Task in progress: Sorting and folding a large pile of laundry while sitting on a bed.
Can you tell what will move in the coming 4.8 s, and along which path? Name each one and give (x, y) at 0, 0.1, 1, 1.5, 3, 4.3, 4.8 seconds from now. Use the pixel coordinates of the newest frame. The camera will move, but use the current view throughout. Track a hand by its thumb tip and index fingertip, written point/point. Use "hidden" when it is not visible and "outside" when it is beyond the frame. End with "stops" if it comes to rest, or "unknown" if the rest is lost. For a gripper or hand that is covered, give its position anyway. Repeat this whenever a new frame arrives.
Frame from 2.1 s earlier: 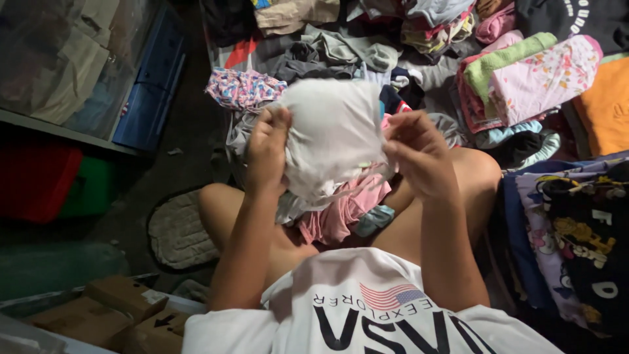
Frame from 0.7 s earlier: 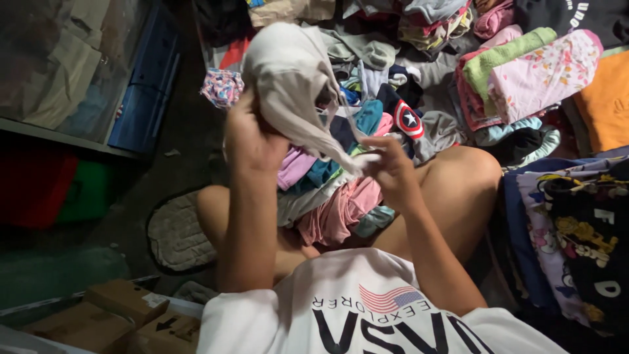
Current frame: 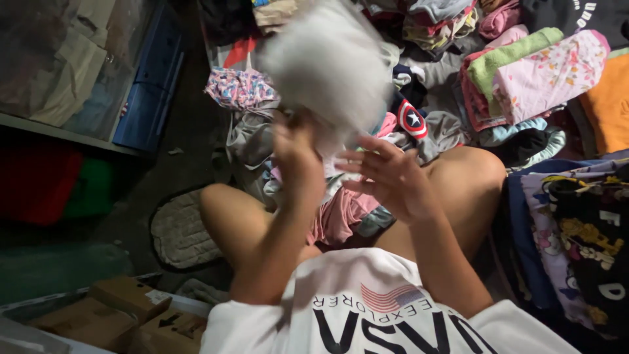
white bra: (329, 67) (378, 108) (367, 160) (337, 168) (333, 34) (320, 36) (320, 36)
pink and blue patterned bra: (240, 88) (240, 88) (240, 88) (240, 88) (240, 88) (296, 50) (304, 119)
left hand: (305, 115)/(298, 96) (334, 144)/(328, 126) (362, 191)/(343, 161) (300, 166)/(304, 155) (310, 22)/(312, 29) (307, 79)/(303, 84) (275, 67)/(287, 87)
right hand: (407, 155)/(371, 148) (425, 139)/(379, 126) (410, 159)/(375, 148) (352, 182)/(345, 160) (323, 100)/(336, 90) (300, 95)/(304, 65) (324, 117)/(321, 119)

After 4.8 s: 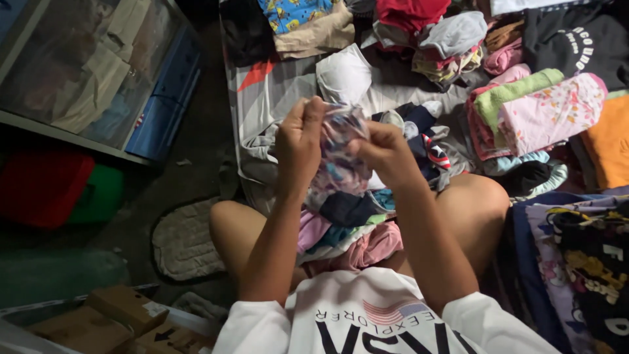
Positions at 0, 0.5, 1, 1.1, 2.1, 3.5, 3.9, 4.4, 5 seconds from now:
pink and blue patterned bra: (340, 149) (349, 136) (373, 155) (383, 153) (365, 178) (357, 168) (326, 73) (299, 42) (284, 69)
gray bra strap: hidden hidden hidden hidden hidden hidden (336, 159) (359, 112) (441, 115)
left hand: (317, 99)/(324, 118) (321, 144)/(314, 142) (354, 181)/(320, 175) (353, 189)/(323, 184) (324, 169)/(346, 160) (324, 143)/(346, 145) (288, 63)/(308, 65) (267, 32)/(283, 35) (261, 59)/(269, 64)
right hand: (353, 147)/(350, 147) (372, 135)/(370, 109) (406, 121)/(382, 119) (418, 116)/(385, 114) (386, 168)/(374, 151) (359, 176)/(345, 165) (376, 79)/(372, 67) (352, 101)/(331, 98) (542, 90)/(529, 94)

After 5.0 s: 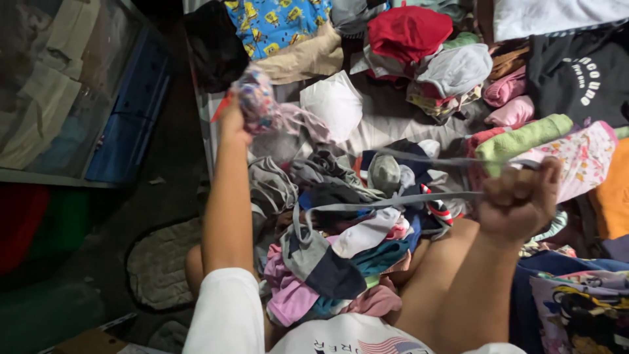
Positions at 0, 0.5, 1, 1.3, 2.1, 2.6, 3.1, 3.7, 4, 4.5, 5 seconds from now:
pink and blue patterned bra: (261, 101) (270, 82) (284, 103) (292, 122) stops
gray bra strap: (442, 195) (438, 202) (395, 212) (404, 200) (562, 251) (471, 212) (439, 198) (346, 112) (370, 89) (382, 81) (396, 97)
left hand: (234, 88)/(244, 90) (244, 65)/(249, 70) (285, 101)/(269, 95) (386, 182)/(396, 191) (552, 155)/(552, 146) (457, 117)/(443, 118) (256, 48)/(274, 48) (180, 41)/(173, 34) (364, 80)/(371, 63) (381, 59)/(388, 60) (252, 151)/(256, 133)
right hand: (559, 172)/(544, 177) (517, 177)/(507, 178) (438, 199)/(424, 190) (420, 180)/(419, 145) (449, 218)/(450, 196) (474, 186)/(448, 156) (443, 210)/(408, 218) (445, 146)/(437, 133) (385, 132)/(351, 115) (382, 107)/(386, 102) (423, 81)/(430, 73)

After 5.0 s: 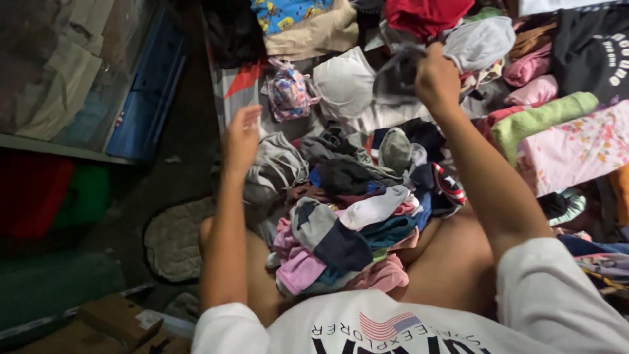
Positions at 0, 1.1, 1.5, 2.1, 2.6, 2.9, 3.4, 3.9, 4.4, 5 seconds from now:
gray sports bra: (272, 169) (290, 156) (346, 179) (353, 184) (382, 194) (369, 186) (365, 179) (347, 173) (352, 175) (340, 197)
left hand: (255, 126)/(258, 108) (310, 181)/(283, 144) (325, 172)/(329, 166) (335, 180)/(332, 174) (343, 167)/(346, 149) (271, 133)/(292, 125) (243, 134)/(281, 132) (247, 143)/(280, 114) (264, 163)/(252, 142) (247, 193)/(263, 172)
right hand: (422, 60)/(430, 52) (315, 153)/(310, 146) (357, 141)/(377, 147) (366, 201)/(365, 179) (425, 188)/(402, 181) (481, 173)/(453, 161) (457, 176)/(447, 161) (411, 201)/(413, 191) (444, 167)/(451, 162) (417, 218)/(417, 209)

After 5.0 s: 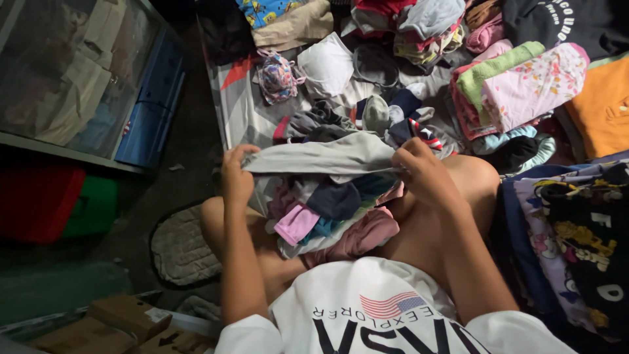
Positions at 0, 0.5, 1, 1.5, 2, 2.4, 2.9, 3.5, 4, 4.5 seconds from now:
gray sports bra: (324, 157) (338, 152) (357, 104) (313, 98) (313, 98) (317, 125) (311, 48) (317, 54) (315, 61) (315, 61)
left hand: (242, 171)/(255, 150) (280, 180)/(280, 156) (309, 160)/(333, 153) (297, 115)/(307, 108) (316, 127)/(301, 101) (293, 118)/(313, 117) (286, 36)/(266, 26) (339, 83)/(341, 42) (325, 89)/(320, 55) (294, 180)/(288, 160)
right hand: (397, 173)/(395, 163) (406, 148)/(402, 137) (407, 74)/(403, 49) (320, 145)/(316, 131) (348, 109)/(346, 91) (340, 104)/(328, 108) (334, 44)/(331, 47) (340, 56)/(343, 59) (343, 165)/(334, 144) (348, 160)/(357, 158)

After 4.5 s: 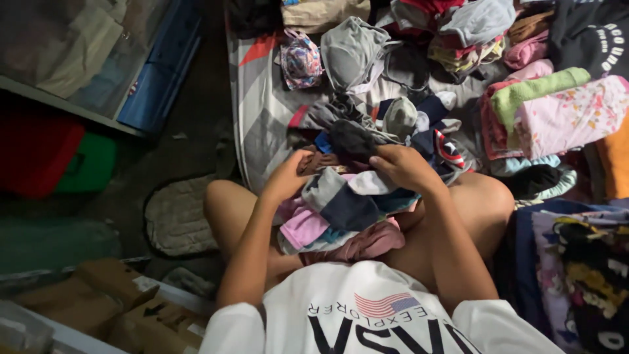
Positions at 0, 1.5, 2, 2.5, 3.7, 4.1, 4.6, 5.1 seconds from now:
brown underwear: (319, 162) (351, 171) (379, 206) (370, 174) (399, 171) (406, 11) (390, 93) (386, 80)
left hand: (314, 175)/(311, 154) (312, 146)/(360, 138) (270, 161)/(290, 158) (228, 124)/(238, 129) (313, 158)/(292, 162) (287, 60)/(282, 48) (319, 94)/(315, 83) (300, 69)/(292, 56)
right hand: (372, 164)/(382, 164) (407, 214)/(397, 196) (453, 222)/(429, 205) (513, 207)/(483, 197) (529, 129)/(552, 122) (558, 29)/(567, 24) (474, 82)/(476, 74) (490, 55)/(496, 50)

